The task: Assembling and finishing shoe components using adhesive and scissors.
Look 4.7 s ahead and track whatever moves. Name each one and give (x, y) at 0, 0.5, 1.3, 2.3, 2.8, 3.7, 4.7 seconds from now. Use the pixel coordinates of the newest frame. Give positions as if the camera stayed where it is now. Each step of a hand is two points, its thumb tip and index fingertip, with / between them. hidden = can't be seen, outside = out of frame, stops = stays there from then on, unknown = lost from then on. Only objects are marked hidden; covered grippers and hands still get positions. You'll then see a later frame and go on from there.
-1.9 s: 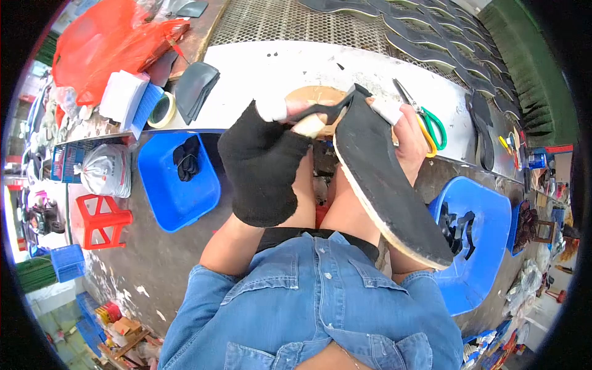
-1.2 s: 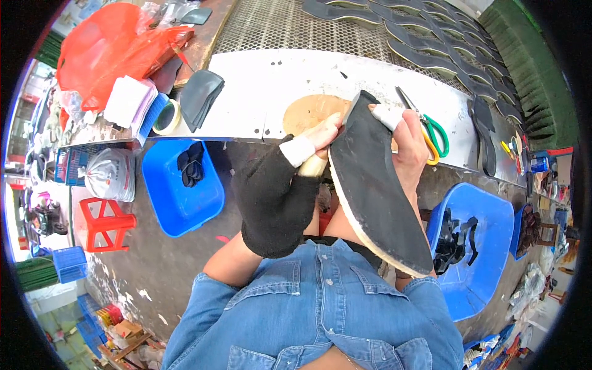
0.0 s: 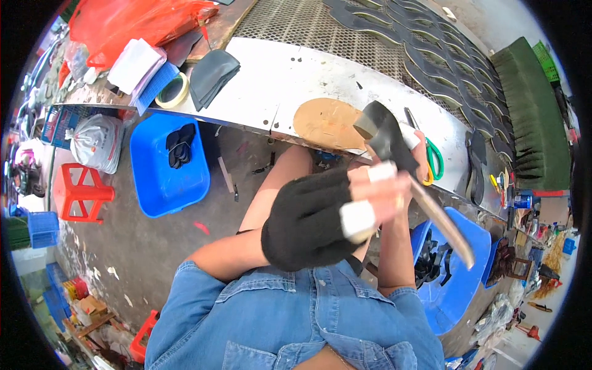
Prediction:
black shoe sole with cream underside and green heel: (414, 180) (398, 168) (434, 150) (413, 137) (334, 203) (332, 223) (372, 190)
black edging strip: (390, 143) (385, 145) (407, 136) (368, 130) (365, 104) (397, 114) (394, 123)
left hand: (364, 213)/(392, 182) (379, 258)/(409, 182) (363, 136)/(375, 114) (367, 149)/(368, 113) (356, 149)/(369, 124) (355, 158)/(369, 135) (357, 122)/(370, 100)
right hand: (387, 141)/(397, 123) (388, 144)/(396, 125) (365, 167)/(375, 141) (355, 190)/(357, 161) (366, 158)/(386, 127) (426, 131)/(423, 120) (407, 169)/(409, 151)

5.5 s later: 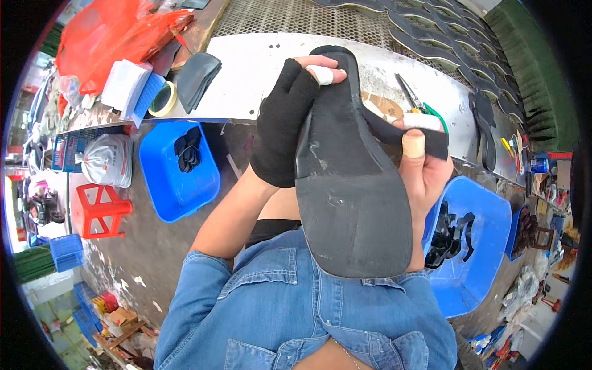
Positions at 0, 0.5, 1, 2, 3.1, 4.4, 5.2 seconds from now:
black shoe sole with cream underside and green heel: (348, 168) (349, 155) (337, 136) (295, 93) (328, 111) (335, 125) (324, 140)
black edging strip: (375, 122) (367, 105) (349, 95) (322, 101) (318, 100) hidden hidden
dark grey leather toe piece: (198, 79) (198, 79) (198, 79) (198, 79) (198, 79) (203, 72) (302, 77)
left hand: (338, 105)/(345, 78) (329, 97)/(332, 65) (313, 86)/(317, 57) (289, 108)/(318, 104) (323, 124)/(325, 107) (186, 77)/(177, 75) (284, 68)/(303, 70)
right hand: (410, 133)/(401, 120) (405, 154)/(403, 135) (455, 184)/(428, 156) (353, 124)/(360, 105) (352, 115)/(362, 95) (339, 131)/(341, 112) (330, 156)/(328, 128)

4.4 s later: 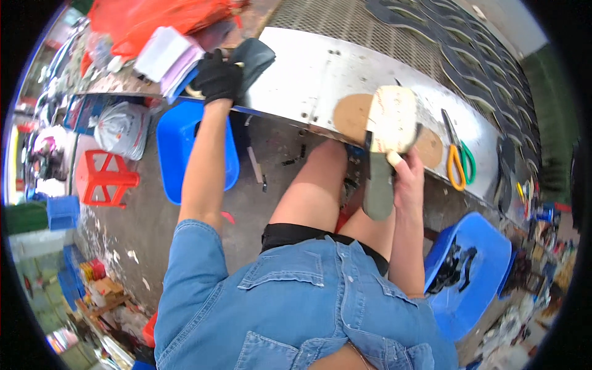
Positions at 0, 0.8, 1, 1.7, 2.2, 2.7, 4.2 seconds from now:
black shoe sole with cream underside and green heel: (387, 148) (379, 163) (380, 159) (381, 155) (380, 154) (376, 151) (419, 147)
dark grey leather toe piece: (253, 61) (371, 97) (381, 105) (382, 109) (386, 108) (386, 105) (293, 61)
left hand: (235, 62)/(226, 58) (359, 84)/(371, 89) (362, 84)/(374, 91) (369, 103)/(370, 88) (360, 92)/(370, 86) (351, 79)/(365, 86) (384, 142)/(390, 131)
right hand: (391, 156)/(392, 137) (384, 180)/(383, 152) (384, 175)/(384, 149) (385, 171)/(386, 144) (383, 170)/(383, 145) (377, 171)/(382, 156) (413, 161)/(422, 140)

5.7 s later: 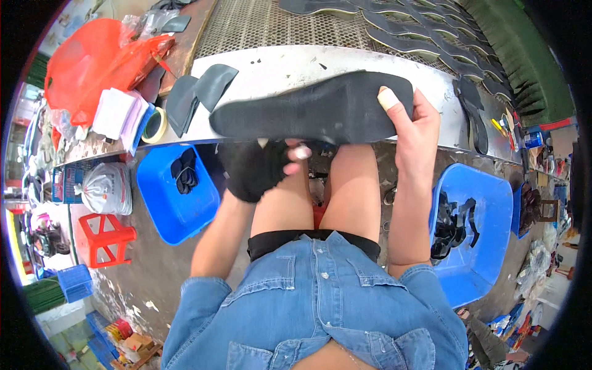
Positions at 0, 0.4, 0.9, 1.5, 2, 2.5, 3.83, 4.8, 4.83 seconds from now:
black shoe sole with cream underside and green heel: (319, 111) (280, 128) (296, 148) (263, 152) (272, 144) (275, 147) (309, 130) stops
black edging strip: hidden (268, 93) (298, 119) (281, 103) (274, 102) (275, 102) (307, 95) stops
scissors with yellow and green handles: (407, 110) (407, 110) (407, 110) (406, 107) (404, 117) (369, 151) (393, 143) (396, 157) (397, 158)
left hand: (290, 161)/(300, 124) (257, 103)/(293, 91) (288, 123)/(319, 111) (263, 130)/(308, 114) (261, 127)/(304, 115) (268, 124)/(305, 120) (292, 107)/(303, 107) (296, 109)/(302, 102) (294, 107)/(301, 100)
right hand: (376, 97)/(378, 85) (322, 197)/(331, 160) (316, 159)/(315, 145) (423, 119)/(427, 106) (406, 146)/(408, 122) (378, 180)/(396, 144) (391, 162)/(408, 145) (384, 185)/(404, 149) (385, 187)/(404, 149)

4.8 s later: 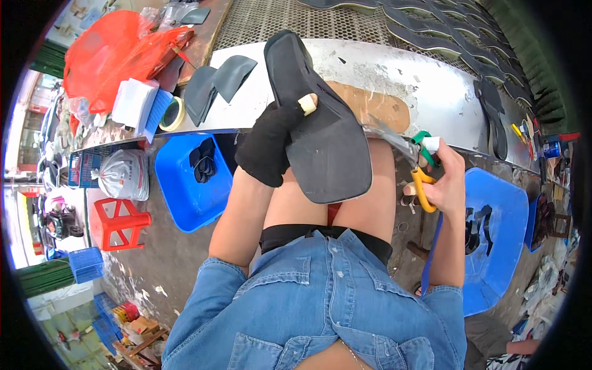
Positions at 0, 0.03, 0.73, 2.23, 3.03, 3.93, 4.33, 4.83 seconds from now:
black shoe sole with cream underside and green heel: (321, 125) (320, 123) (326, 125) (327, 124) (321, 120) (349, 130) (363, 127) (337, 149)
black edging strip: (319, 88) (319, 86) (322, 85) (338, 87) (332, 99) (371, 89) (385, 83) (350, 119)
scissors with yellow and green handles: (413, 155) (413, 156) (405, 160) (437, 113) stops
left hand: (311, 100)/(319, 95) (309, 99)/(317, 93) (316, 100)/(323, 94) (331, 96)/(330, 93) (314, 86)/(313, 81) (310, 91)/(345, 93) (347, 122)/(350, 119) (326, 89)/(343, 94)
right hand: (399, 183)/(420, 147) (399, 185)/(420, 148) (390, 183)/(411, 154) (370, 119)/(368, 107) (351, 146)/(352, 145) (358, 129)/(359, 125) (373, 128)/(370, 122) (371, 139)/(382, 121)

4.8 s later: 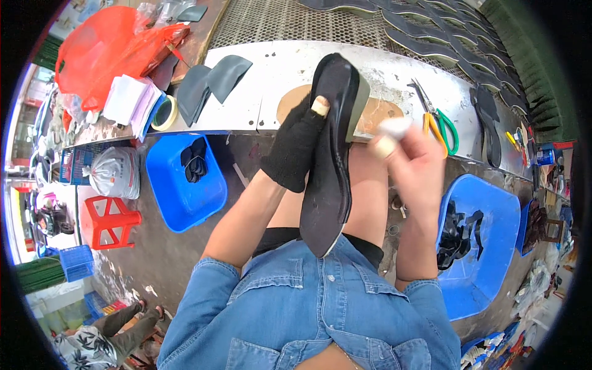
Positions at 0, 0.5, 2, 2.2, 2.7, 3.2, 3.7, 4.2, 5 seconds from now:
black shoe sole with cream underside and green heel: (331, 155) (341, 163) (312, 185) (311, 183) (325, 172) (341, 163) (337, 155) (267, 153) (234, 158)
black edging strip: (346, 125) (357, 138) (374, 154) (356, 142) (366, 118) (367, 94) (357, 86) (321, 121) (237, 164)
left hand: (323, 94)/(340, 99) (339, 110)/(348, 101) (338, 181)/(347, 148) (343, 174)/(342, 140) (351, 154)/(340, 123) (358, 137)/(337, 111) (346, 126)/(333, 96) (314, 148)/(320, 107) (244, 174)/(276, 140)
right hand: (367, 146)/(379, 128) (365, 94)/(365, 76) (368, 147)/(361, 152) (371, 137)/(367, 154) (384, 112)/(362, 123) (380, 101)/(367, 111) (360, 121)/(359, 98) (354, 140)/(337, 132) (440, 132)/(452, 123)

